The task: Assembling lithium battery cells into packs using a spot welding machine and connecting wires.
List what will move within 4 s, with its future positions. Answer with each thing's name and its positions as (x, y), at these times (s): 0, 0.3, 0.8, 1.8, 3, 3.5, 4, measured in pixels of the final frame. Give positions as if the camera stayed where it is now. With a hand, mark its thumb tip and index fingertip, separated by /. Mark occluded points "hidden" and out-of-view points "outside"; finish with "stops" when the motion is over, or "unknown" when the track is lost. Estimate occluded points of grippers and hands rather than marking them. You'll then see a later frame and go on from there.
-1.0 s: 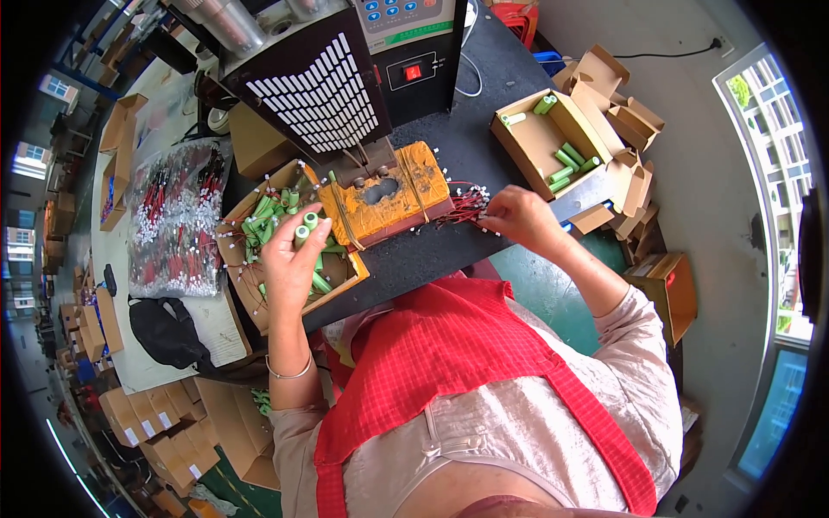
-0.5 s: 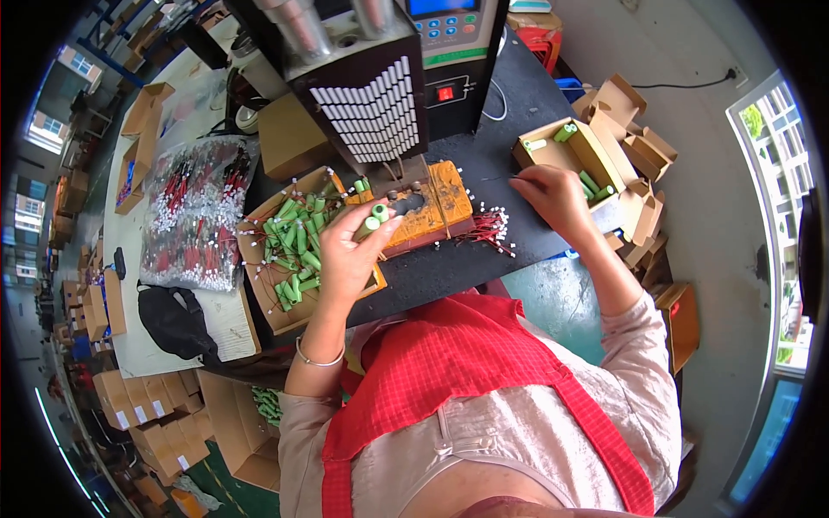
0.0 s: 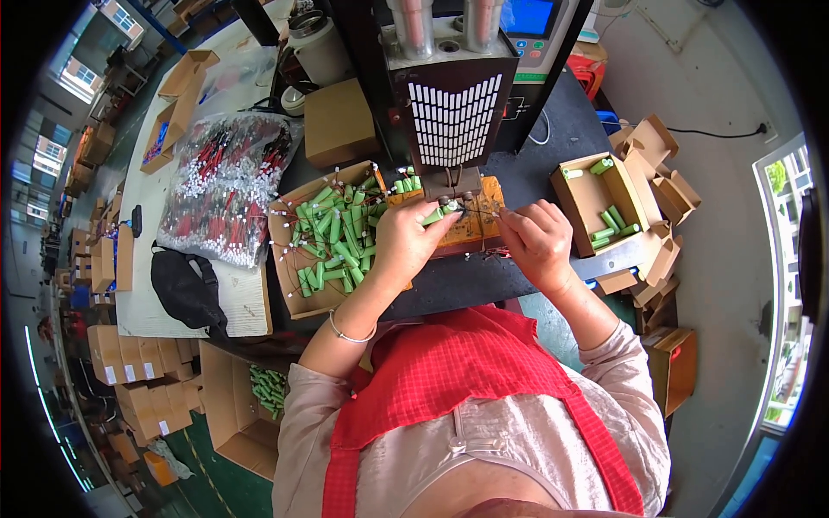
green battery cell: (442, 212) (439, 214) (444, 224) (424, 215) hidden hidden hidden
green battery cell: (410, 228) (414, 229) (420, 230) hidden (449, 221) (447, 211) (442, 207)
thin wire with white connector: (483, 212) (480, 210) (483, 230) (453, 207) hidden hidden hidden
thin wire with white connector: hidden hidden hidden hidden (522, 262) (472, 213) (466, 213)
left hand: (455, 219)/(449, 205) (454, 217)/(447, 205) (443, 233)/(443, 218) (439, 214)/(437, 203) (464, 232)/(462, 210) (453, 221)/(449, 204) (444, 218)/(441, 207)
right hand: (506, 222)/(508, 217) (499, 219)/(501, 216) (489, 238)/(483, 232) (458, 212)/(454, 222) (532, 268)/(531, 265) (483, 216)/(478, 224) (473, 221)/(469, 228)

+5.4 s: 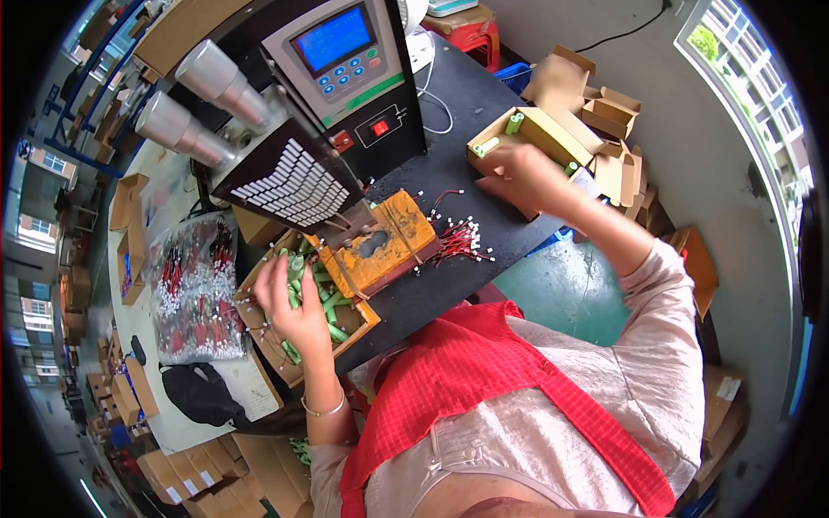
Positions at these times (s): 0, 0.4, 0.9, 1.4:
green battery cell: (487, 146) (487, 146) (490, 144) (481, 225)
left hand: (311, 270)/(298, 258) (480, 259)/(485, 248) (509, 228)/(515, 223) (501, 224)/(505, 225)
right hand: (491, 183)/(490, 169) (543, 173)/(534, 159) (509, 166)/(499, 155) (498, 165)/(488, 165)

